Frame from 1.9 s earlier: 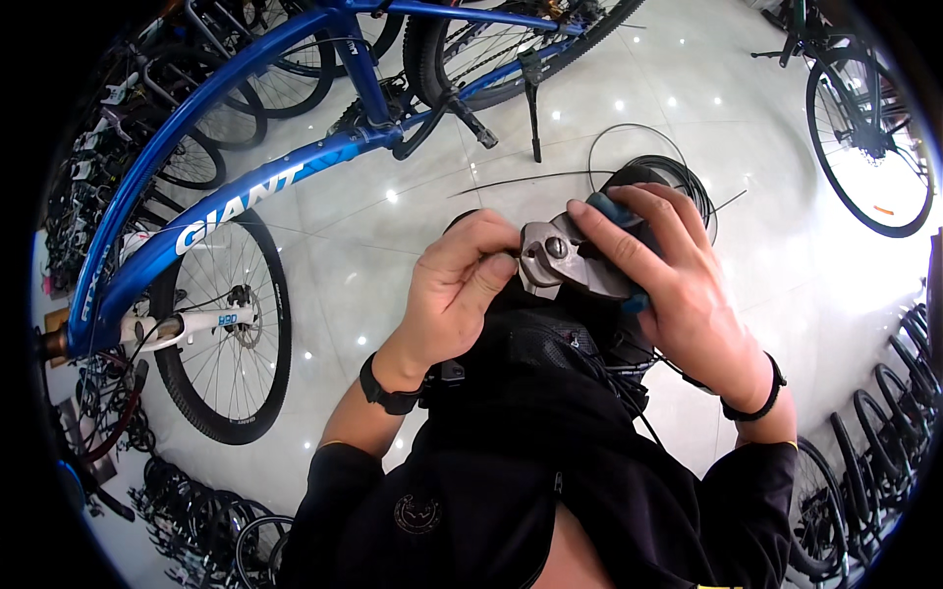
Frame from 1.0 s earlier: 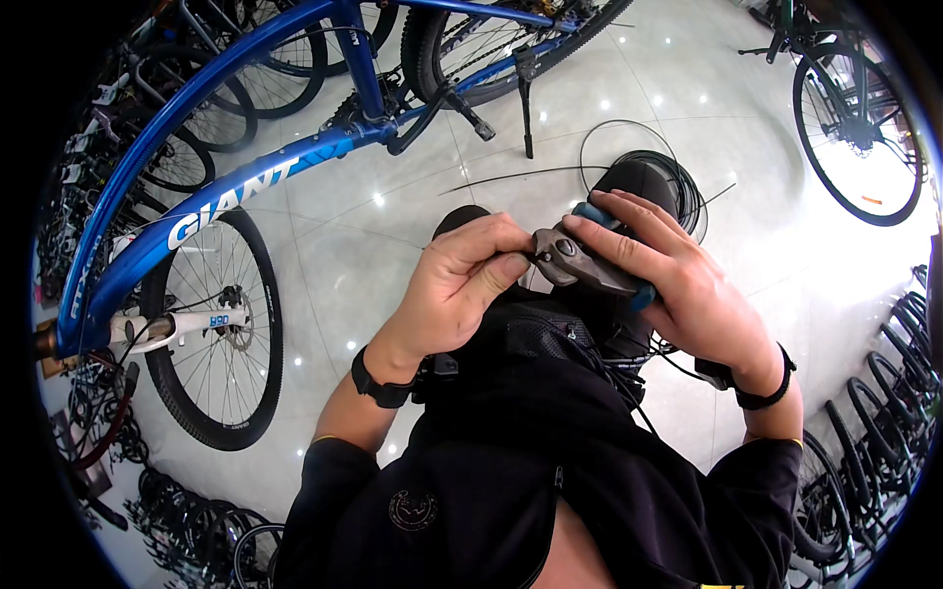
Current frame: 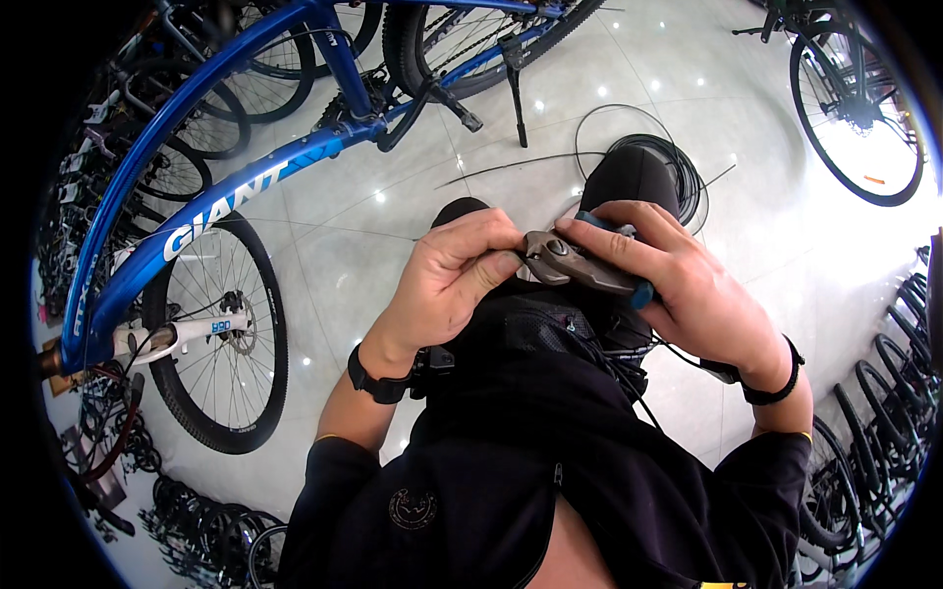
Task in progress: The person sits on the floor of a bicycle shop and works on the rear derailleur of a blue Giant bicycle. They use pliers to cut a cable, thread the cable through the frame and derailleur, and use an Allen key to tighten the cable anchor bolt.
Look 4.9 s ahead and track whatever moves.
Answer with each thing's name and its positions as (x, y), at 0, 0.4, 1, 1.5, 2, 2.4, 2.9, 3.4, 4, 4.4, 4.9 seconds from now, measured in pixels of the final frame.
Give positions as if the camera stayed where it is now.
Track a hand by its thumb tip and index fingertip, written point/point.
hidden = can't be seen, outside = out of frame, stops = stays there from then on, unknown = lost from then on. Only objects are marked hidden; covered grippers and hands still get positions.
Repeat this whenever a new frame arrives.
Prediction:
cable cutter pliers with blue grips: (586, 264) (587, 273) (578, 262) (573, 253) (556, 228) (565, 217) (565, 196) (708, 224) hidden hidden hidden
cut length of black cable housing: hidden (466, 247) (466, 239) (464, 231) (460, 223) (453, 224) (465, 184) (456, 208) (455, 241) (505, 233) (557, 251)
left hand: (522, 263)/(531, 250) (524, 271)/(532, 262) (525, 254)/(530, 252) (521, 244)/(529, 246) (503, 213)/(506, 210) (513, 209)/(516, 202) (475, 207)/(487, 209) (480, 226)/(493, 228) (547, 221)/(539, 214) (582, 218)/(565, 186) (411, 302)/(414, 308)
right hand: (642, 288)/(571, 222) (647, 288)/(578, 234) (621, 286)/(587, 238) (589, 280)/(582, 247) (568, 253)/(569, 223) (570, 239)/(595, 235) (586, 207)/(578, 174) (694, 218)/(702, 226) (684, 191)/(684, 167) (638, 169)/(627, 170) (687, 188)/(682, 178)

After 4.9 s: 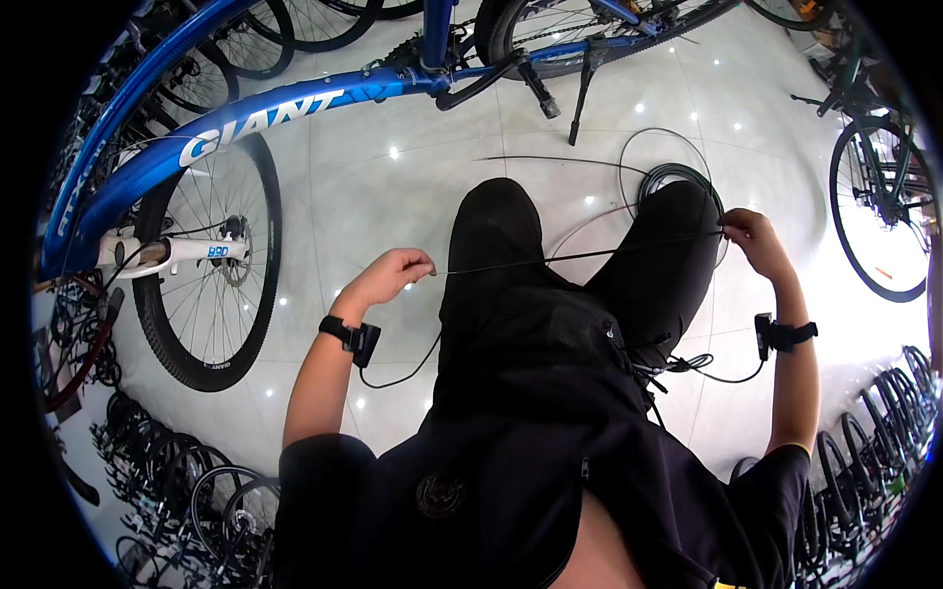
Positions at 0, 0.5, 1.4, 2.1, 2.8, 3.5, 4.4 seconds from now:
cut length of black cable housing: (586, 255) (588, 239) (638, 230) (655, 172) (594, 34) outside outside
thin silver inner cable: (420, 272) (415, 281) (403, 263) (462, 141) (386, 9) outside outside
left hand: (429, 270)/(429, 277) (434, 282)/(438, 284) (490, 251)/(493, 243) (470, 143)/(474, 134) (386, 13)/(388, 5) (284, 9)/(286, 1) outside
right hand: (725, 231)/(722, 220) (597, 258)/(604, 239) (511, 260)/(524, 249) (534, 138)/(538, 132) outside outside outside

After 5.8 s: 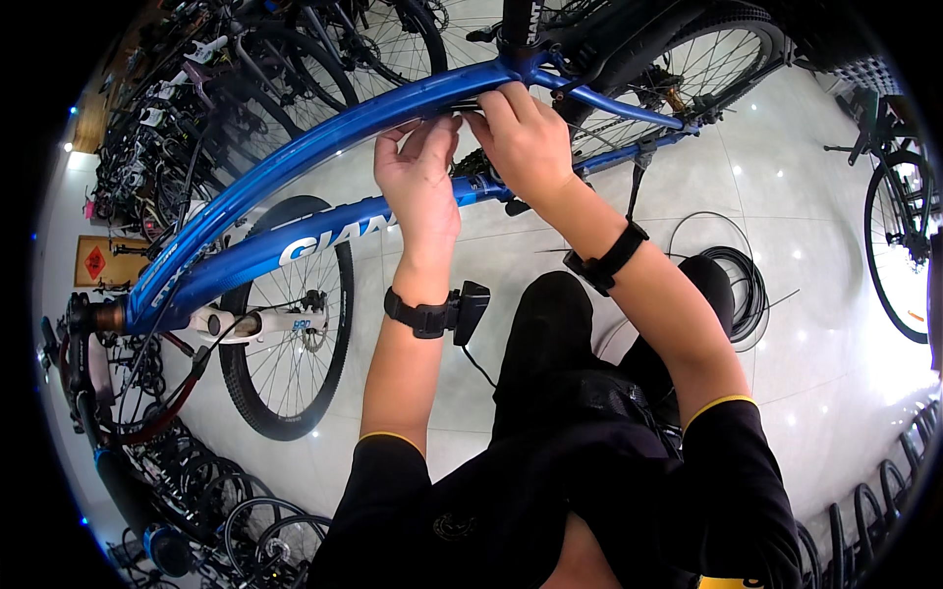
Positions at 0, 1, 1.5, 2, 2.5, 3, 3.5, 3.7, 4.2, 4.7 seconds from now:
cut length of black cable housing: (586, 130) (568, 110) (603, 123) (625, 120) (637, 125) (660, 140) (618, 119) (618, 121) (611, 195) (581, 194)
thin silver inner cable: (430, 118) (398, 125) (641, 140) (762, 181) (764, 188) (786, 182) (774, 143) (768, 143) (777, 183) (723, 217)
left hand: (438, 120)/(426, 117) (384, 132)/(394, 130) (386, 129)/(394, 127) (531, 293)/(528, 281) (682, 246)/(679, 209) (716, 171)/(714, 147) (665, 109)/(660, 108) (660, 113)/(657, 112) (661, 208)/(651, 204) (631, 218)/(629, 218)
right hand: (479, 118)/(493, 114) (586, 122)/(584, 114) (643, 145)/(647, 137) (769, 184)/(766, 183) (772, 196)/(772, 200) (798, 194)/(791, 190) (804, 177)/(801, 175) (801, 172)/(799, 170) (846, 208)/(844, 200) (701, 168)/(693, 152)

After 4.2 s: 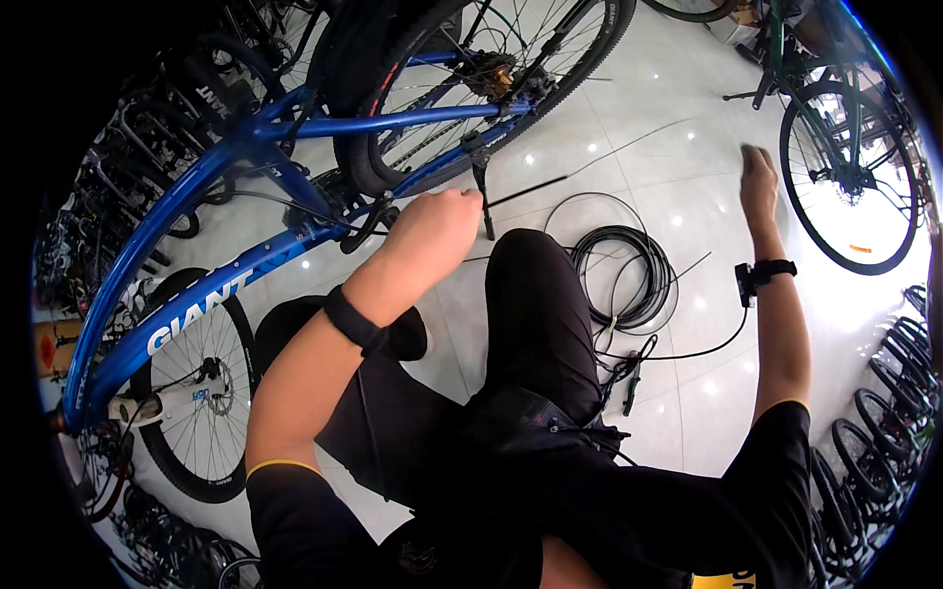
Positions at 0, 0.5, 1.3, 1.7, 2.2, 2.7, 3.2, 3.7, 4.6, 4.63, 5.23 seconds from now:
cut length of black cable housing: (410, 216) (392, 220) (389, 220) (391, 215) (391, 185) (389, 187) (392, 183) (397, 176) (358, 190) stops
thin silver inner cable: (626, 144) (555, 203) (590, 169) (586, 136) (647, 126) (638, 140) (610, 125) (532, 92) (550, 82) stops
left hand: (474, 214)/(462, 212) (454, 230)/(453, 231) (456, 226)/(454, 229) (460, 215)/(457, 215) (475, 128)/(464, 134) (476, 117)/(463, 127) (486, 131)/(476, 133) (510, 103)/(497, 113) (446, 142)/(449, 116) (443, 143)/(450, 113) (443, 143)/(450, 124)
right hand: (745, 153)/(742, 145) (517, 153)/(501, 139) (518, 100)/(514, 88) (558, 79)/(553, 73) (722, 190)/(720, 189) (697, 214)/(693, 213) (651, 187)/(650, 178) (532, 87)/(527, 76) (557, 82)/(557, 77) (557, 82)/(560, 79) (580, 92)/(585, 89)

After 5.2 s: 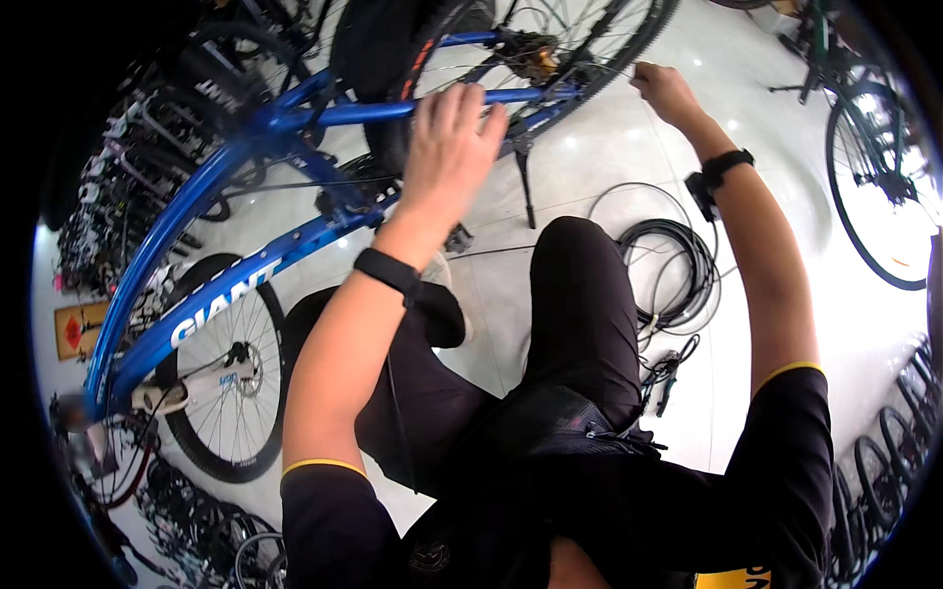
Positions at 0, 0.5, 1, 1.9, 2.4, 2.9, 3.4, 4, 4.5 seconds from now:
cut length of black cable housing: (386, 177) (370, 170) (381, 130) (421, 118) (422, 112) (408, 114) (395, 121) (414, 121) (414, 117)
thin silver inner cable: (604, 66) (637, 118) (637, 118) (637, 118) (637, 118) (637, 118) (637, 118) (637, 118) (609, 65)
left hand: (485, 129)/(493, 109) (387, 153)/(403, 155) (391, 115)/(406, 111) (422, 96)/(421, 105) (424, 97)/(425, 106) (431, 96)/(430, 99) (434, 99)/(433, 103) (430, 99)/(430, 107) (425, 101)/(427, 107)
right hand: (630, 79)/(634, 76) (507, 127)/(507, 83) (448, 124)/(460, 89) (452, 117)/(465, 93) (480, 119)/(470, 136) (481, 105)/(465, 110) (482, 102)/(463, 116) (628, 69)/(634, 60) (611, 60)/(619, 61)

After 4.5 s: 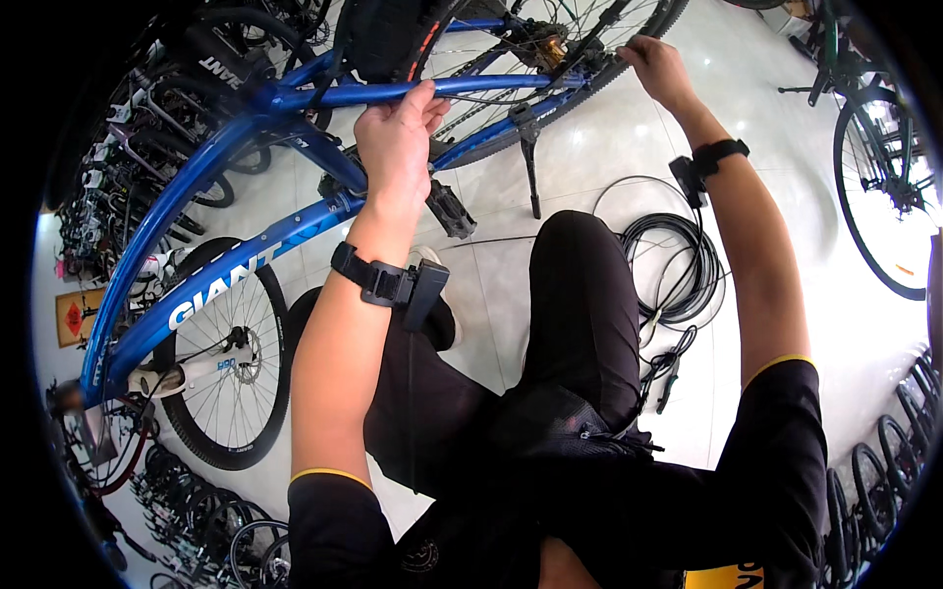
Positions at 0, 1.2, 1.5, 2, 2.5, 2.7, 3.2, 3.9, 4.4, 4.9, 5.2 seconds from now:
cut length of black cable housing: (417, 102) (417, 103) (420, 100) (409, 101) (377, 132) (377, 132) hidden hidden hidden hidden hidden
thin silver inner cable: (616, 54) hidden hidden hidden (644, 109) (644, 109) hidden hidden hidden hidden hidden
left hand: (428, 85)/(431, 92) (421, 87)/(424, 92) (423, 87)/(425, 94) (429, 86)/(430, 92) (366, 207)/(360, 178) (314, 377)/(298, 336) (379, 485)/(339, 427) (371, 462)/(362, 398) (464, 573)/(448, 547) outside (725, 559)/(705, 554)
right hand: (619, 51)/(627, 53) (505, 101)/(502, 80) (498, 99)/(504, 80) (524, 115)/(529, 81) (453, 125)/(446, 77) (472, 128)/(454, 71) (585, 206)/(574, 175) (691, 271)/(699, 279) (876, 454)/(867, 453) unknown

